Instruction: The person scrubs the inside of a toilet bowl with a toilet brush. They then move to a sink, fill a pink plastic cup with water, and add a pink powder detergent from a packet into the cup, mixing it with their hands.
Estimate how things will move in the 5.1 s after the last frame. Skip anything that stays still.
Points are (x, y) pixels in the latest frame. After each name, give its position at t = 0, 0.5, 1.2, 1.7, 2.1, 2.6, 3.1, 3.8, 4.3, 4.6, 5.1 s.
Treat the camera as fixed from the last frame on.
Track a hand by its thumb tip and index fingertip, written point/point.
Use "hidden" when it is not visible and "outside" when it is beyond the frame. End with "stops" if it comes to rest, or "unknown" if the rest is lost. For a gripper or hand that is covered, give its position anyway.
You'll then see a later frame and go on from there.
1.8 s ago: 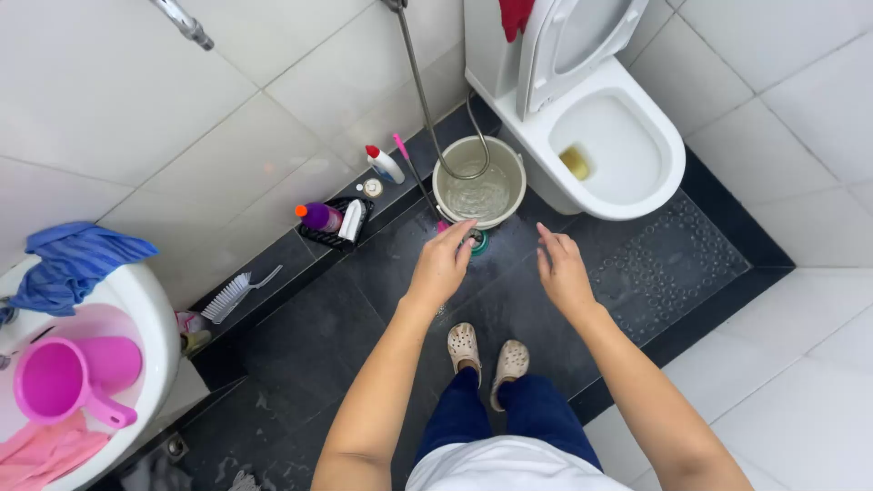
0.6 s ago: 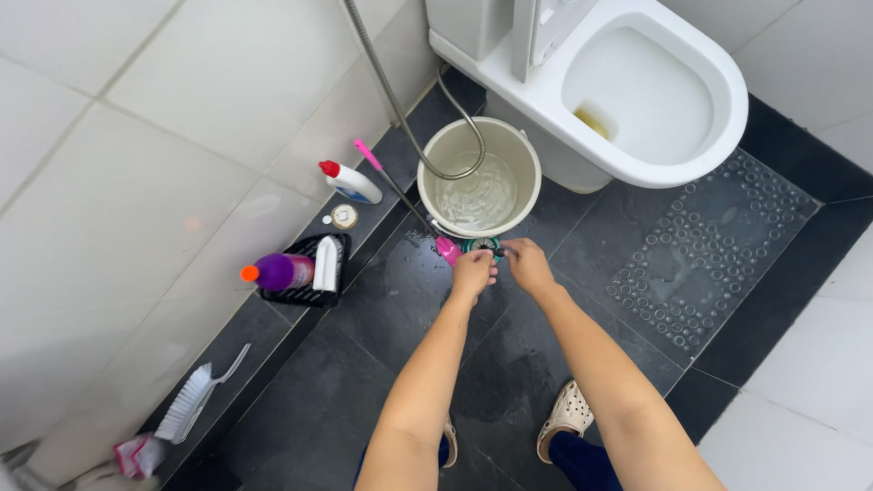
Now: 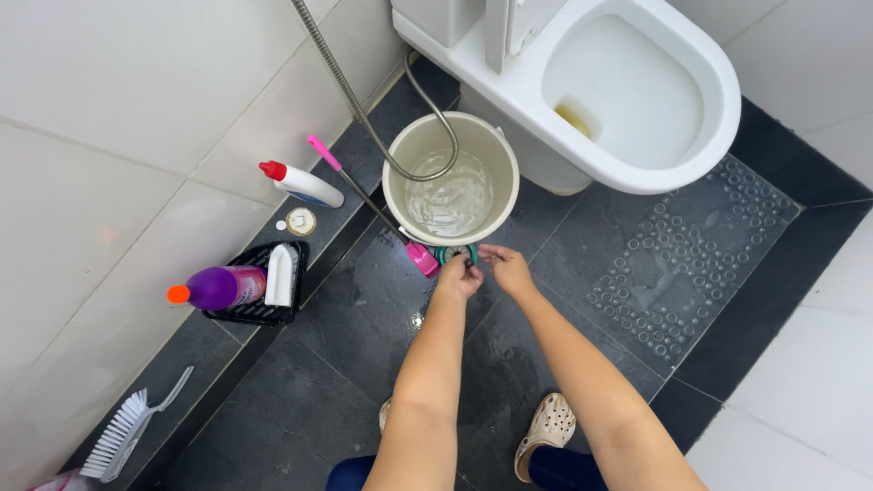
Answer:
toilet brush with black handle and white bristles: (461, 256) (445, 250) (455, 252) (461, 260) (464, 265) (521, 299) (740, 357) outside outside outside outside
left hand: (468, 252)/(471, 253) (449, 279)/(444, 273) (444, 275)/(441, 272) (454, 282)/(449, 280) (455, 284)/(444, 289) (481, 322)/(483, 327) (572, 358)/(572, 357) (646, 337)/(650, 344) (784, 307)/(767, 289) (809, 280)/(803, 262) (774, 122)/(766, 144)
right hand: (492, 256)/(480, 246) (485, 276)/(475, 270) (488, 276)/(480, 269) (503, 290)/(495, 283) (507, 296)/(499, 288) (534, 294)/(525, 290) (663, 253)/(640, 251) (757, 224)/(737, 220) outside/(869, 173) outside (759, 76)/(749, 77)

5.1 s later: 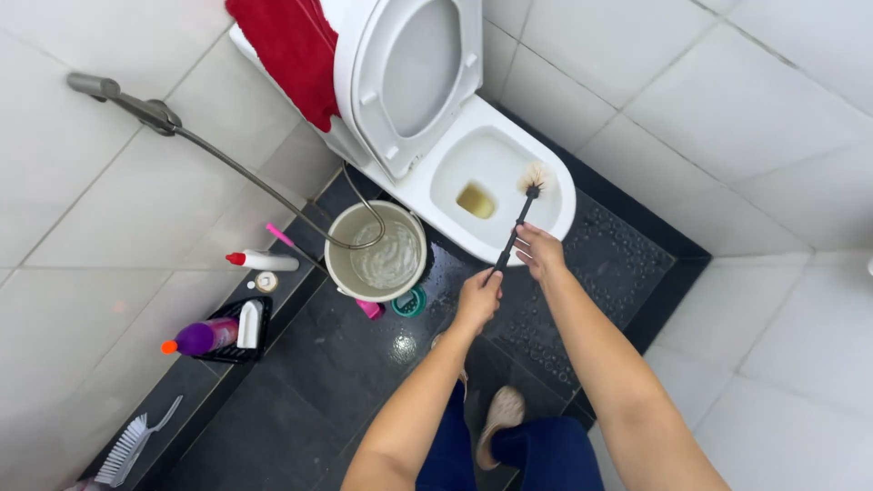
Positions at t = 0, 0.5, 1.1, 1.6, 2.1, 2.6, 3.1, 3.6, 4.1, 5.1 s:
toilet brush with black handle and white bristles: (517, 228) (485, 165) (498, 173) (488, 178) (487, 168) (458, 191) (502, 226) (438, 201) (446, 210) (467, 230)
left hand: (500, 273)/(504, 284) (484, 198)/(478, 188) (491, 212)/(485, 198) (485, 204)/(481, 203) (485, 193)/(479, 191) (460, 217)/(456, 217) (484, 239)/(483, 235) (428, 208)/(431, 210) (434, 227)/(435, 230) (460, 241)/(459, 238)
right hand: (518, 228)/(521, 224) (505, 193)/(498, 192) (511, 194)/(506, 195) (523, 203)/(517, 202) (536, 206)/(530, 205) (519, 203)/(513, 202) (526, 211)/(520, 209) (498, 218)/(492, 216) (495, 223)/(490, 220) (489, 226)/(482, 227)

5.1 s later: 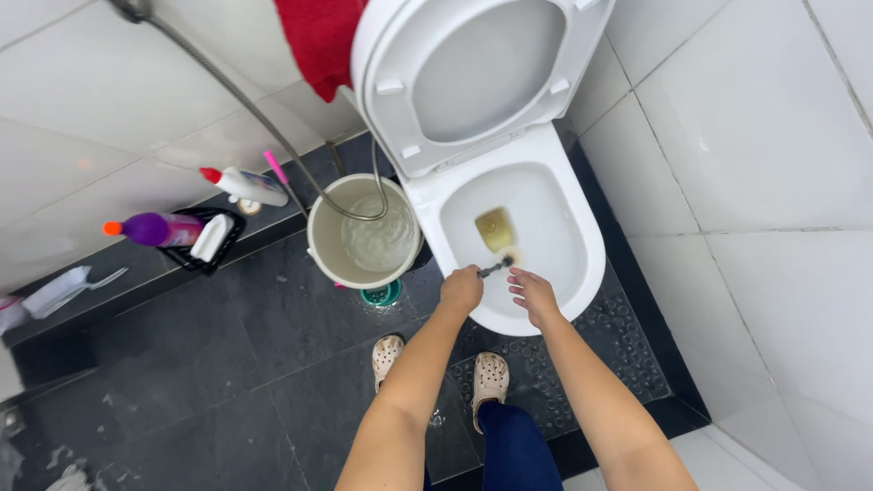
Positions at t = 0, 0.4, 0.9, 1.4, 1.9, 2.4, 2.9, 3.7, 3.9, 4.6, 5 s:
toilet brush with black handle and white bristles: (492, 269) (476, 236) (492, 242) (458, 252) (440, 272) (458, 309) (430, 382) (424, 343) (407, 337) (378, 326) (379, 329)
left hand: (479, 279)/(479, 272) (468, 255)/(467, 252) (477, 269)/(476, 263) (443, 282)/(443, 276) (405, 309)/(408, 292) (415, 337)/(419, 326) (384, 368)/(393, 360) (427, 341)/(429, 332) (406, 338)/(405, 333) (374, 316)/(377, 300) (372, 321)/(373, 305)
right hand: (518, 275)/(509, 270) (529, 271)/(522, 266) (532, 277)/(526, 271) (513, 295)/(507, 288) (468, 302)/(464, 293) (451, 326)/(451, 317) (453, 370)/(454, 362) (436, 341)/(438, 332) (414, 336)/(415, 328) (383, 319)/(386, 308) (387, 323)/(389, 312)

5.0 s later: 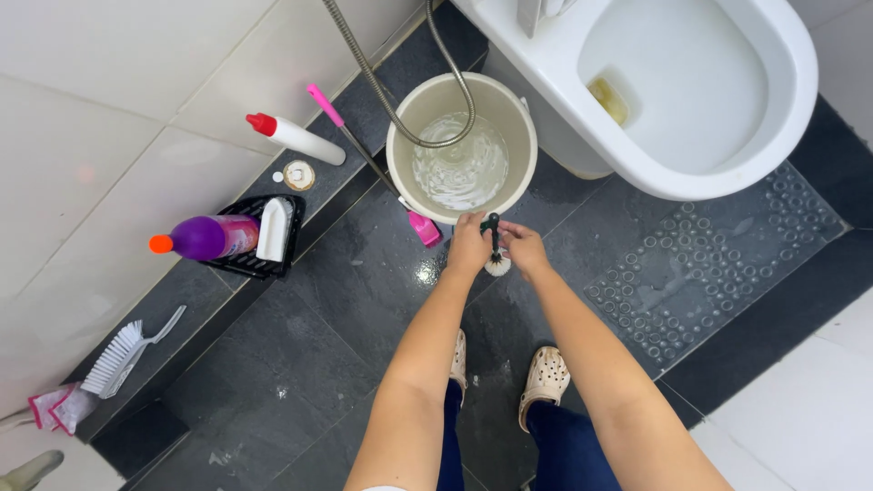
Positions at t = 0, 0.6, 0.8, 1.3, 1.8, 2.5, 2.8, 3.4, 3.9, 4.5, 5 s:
toilet brush with black handle and white bristles: (495, 243) (448, 218) stops
left hand: (488, 231)/(483, 211) (400, 349)/(390, 325) (258, 479)/(243, 450) outside outside outside outside outside outside outside outside
right hand: (502, 233)/(498, 223) (456, 297)/(447, 281) (383, 353)/(375, 334) outside outside outside outside outside outside outside outside

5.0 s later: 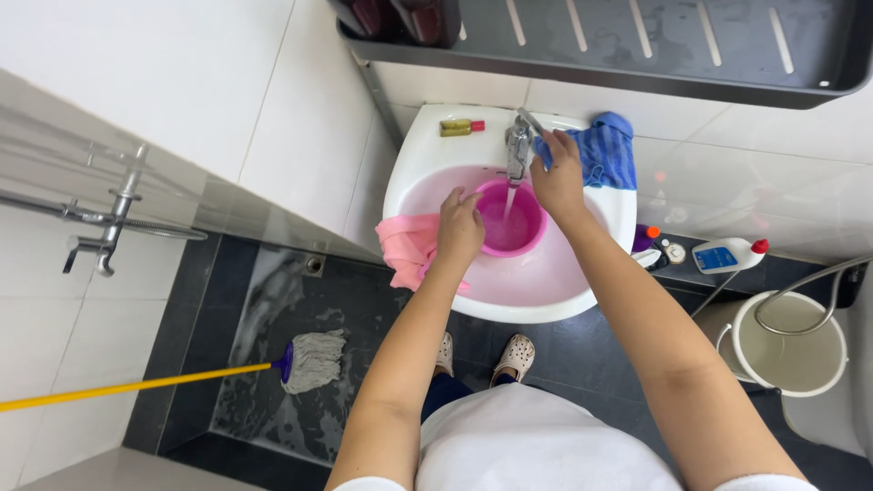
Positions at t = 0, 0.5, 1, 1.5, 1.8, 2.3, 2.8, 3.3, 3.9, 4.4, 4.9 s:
pink cloth: (408, 248) (408, 248) (408, 248) (408, 248) (408, 248) (408, 248) (408, 248) (408, 248) (408, 248) (408, 248) (390, 239)
chrome faucet lever: (533, 124) (529, 116) (529, 116) (533, 128) (529, 121) (510, 113) stops
left hand: (476, 211)/(477, 192) (472, 213)/(475, 192) (496, 192)/(492, 196) (512, 196)/(514, 201) (507, 218)/(517, 208) (510, 249)/(509, 245) (485, 282)/(491, 272) (476, 297)/(477, 284) (440, 319)/(440, 306) (367, 289)/(374, 281) (390, 257)/(392, 250)
right hand: (537, 156)/(545, 130) (511, 184)/(510, 180) (532, 177)/(536, 174) (542, 156)/(543, 135) (531, 161)/(527, 137) (545, 225)/(546, 220) (505, 290)/(508, 283) (488, 307)/(486, 297) (453, 332)/(448, 319) (397, 297)/(400, 289) (415, 257)/(424, 250)

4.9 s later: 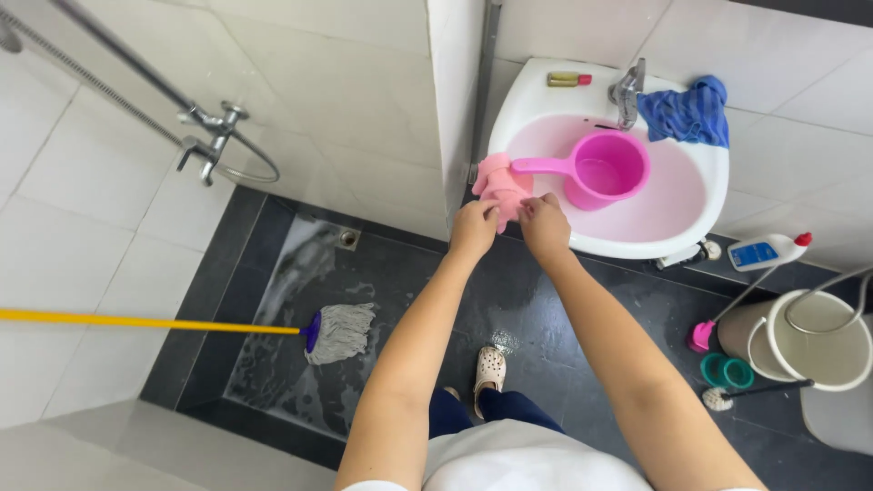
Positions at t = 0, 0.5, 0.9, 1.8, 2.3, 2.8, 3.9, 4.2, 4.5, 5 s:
pink cloth: (502, 187) (532, 210) (646, 229) (719, 173) (737, 163) (689, 194) (670, 231) stops
left hand: (497, 207)/(497, 202) (525, 208)/(528, 198) (622, 200)/(615, 203) (647, 184)/(648, 177) (624, 210)/(623, 206) (625, 224)/(625, 218) (498, 261)/(499, 255) (482, 269)/(485, 263) (458, 264)/(461, 261) (485, 227)/(488, 222)
right hand: (519, 209)/(525, 204) (583, 225)/(585, 221) (702, 229)/(704, 228) (667, 209)/(671, 192) (712, 180)/(722, 173) (658, 222)/(661, 208) (491, 281)/(502, 266) (477, 283)/(486, 271) (455, 272)/(466, 262) (480, 243)/(493, 232)

